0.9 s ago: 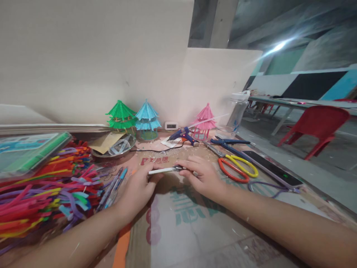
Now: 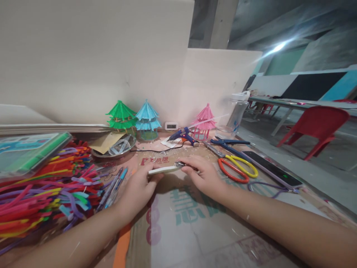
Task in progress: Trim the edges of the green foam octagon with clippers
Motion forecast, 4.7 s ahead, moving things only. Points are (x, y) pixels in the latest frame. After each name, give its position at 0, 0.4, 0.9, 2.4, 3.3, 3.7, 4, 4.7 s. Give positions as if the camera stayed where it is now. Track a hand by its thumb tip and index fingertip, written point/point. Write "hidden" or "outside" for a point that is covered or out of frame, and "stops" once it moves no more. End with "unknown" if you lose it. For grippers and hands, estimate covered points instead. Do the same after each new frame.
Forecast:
small metal clippers: (184, 166) (188, 165) (189, 161) (183, 168) (183, 166) (183, 166) (182, 167) (185, 164)

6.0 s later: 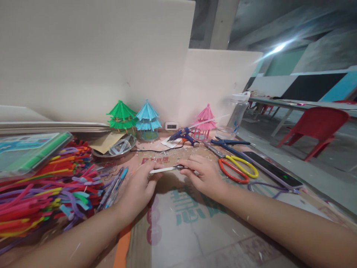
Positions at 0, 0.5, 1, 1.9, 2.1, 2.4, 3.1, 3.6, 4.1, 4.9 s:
small metal clippers: (182, 167) (187, 162) (187, 167) (180, 170) stops
left hand: (157, 175)/(163, 171) (159, 172)/(162, 167) (166, 172)/(165, 165) (154, 176)/(162, 170) (153, 177)/(162, 170) (154, 177)/(162, 171) (159, 173)/(163, 172) stops

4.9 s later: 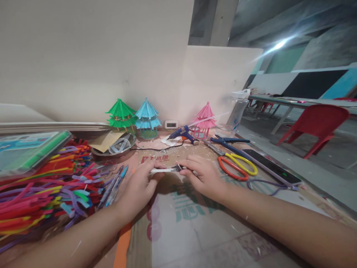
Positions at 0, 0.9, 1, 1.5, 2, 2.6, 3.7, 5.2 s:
right hand: (180, 170)/(175, 167) (181, 170)/(176, 167) (182, 171)/(175, 166) (179, 177)/(173, 170) (179, 176)/(173, 170) (183, 165)/(175, 163) (180, 174)/(174, 169) (184, 166)/(173, 157)

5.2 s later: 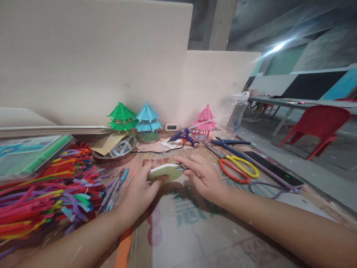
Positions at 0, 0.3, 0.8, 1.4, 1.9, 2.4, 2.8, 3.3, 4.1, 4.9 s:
right hand: (185, 169)/(174, 160) (183, 171)/(173, 162) (182, 172)/(171, 164) (181, 173)/(172, 164) (181, 173)/(172, 165) (184, 166)/(175, 159) (181, 170)/(174, 163) (182, 171)/(174, 164) (181, 173)/(173, 166) (181, 174)/(173, 167)

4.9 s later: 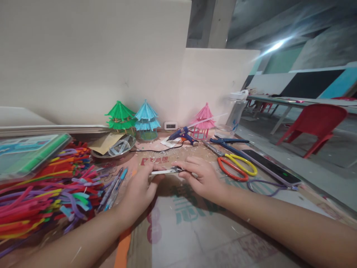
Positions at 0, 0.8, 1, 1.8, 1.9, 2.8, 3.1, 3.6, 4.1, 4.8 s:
small metal clippers: (179, 169) (178, 167) (178, 167) (180, 166) (184, 163) (181, 166) (178, 169) (178, 169) (187, 164) (183, 164)
left hand: (159, 174)/(163, 173) (152, 175)/(161, 169) (153, 174)/(161, 170) (157, 173)/(162, 171) (160, 172)/(161, 169) (157, 172)/(159, 170) (157, 173)/(160, 171) (158, 173)/(161, 172) (156, 169)/(155, 164) unknown
right hand: (179, 173)/(171, 165) (180, 169)/(173, 165) (180, 169)/(173, 164) (180, 168)/(174, 163) (182, 165)/(175, 159) (181, 169)/(173, 162) (180, 172)/(172, 165) (180, 172)/(172, 167) (180, 165)/(178, 163) (184, 167)/(175, 160)

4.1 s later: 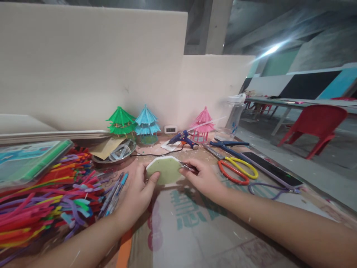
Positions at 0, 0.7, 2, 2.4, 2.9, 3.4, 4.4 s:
small metal clippers: (188, 167) (184, 168) (182, 169) (180, 170) (180, 169) (179, 171) (178, 173)
right hand: (180, 169)/(178, 167) (184, 171)/(176, 164) (182, 171)/(175, 166) (182, 172)/(175, 169) (182, 171)/(176, 167) (180, 175)/(174, 170) (180, 176)/(172, 171)

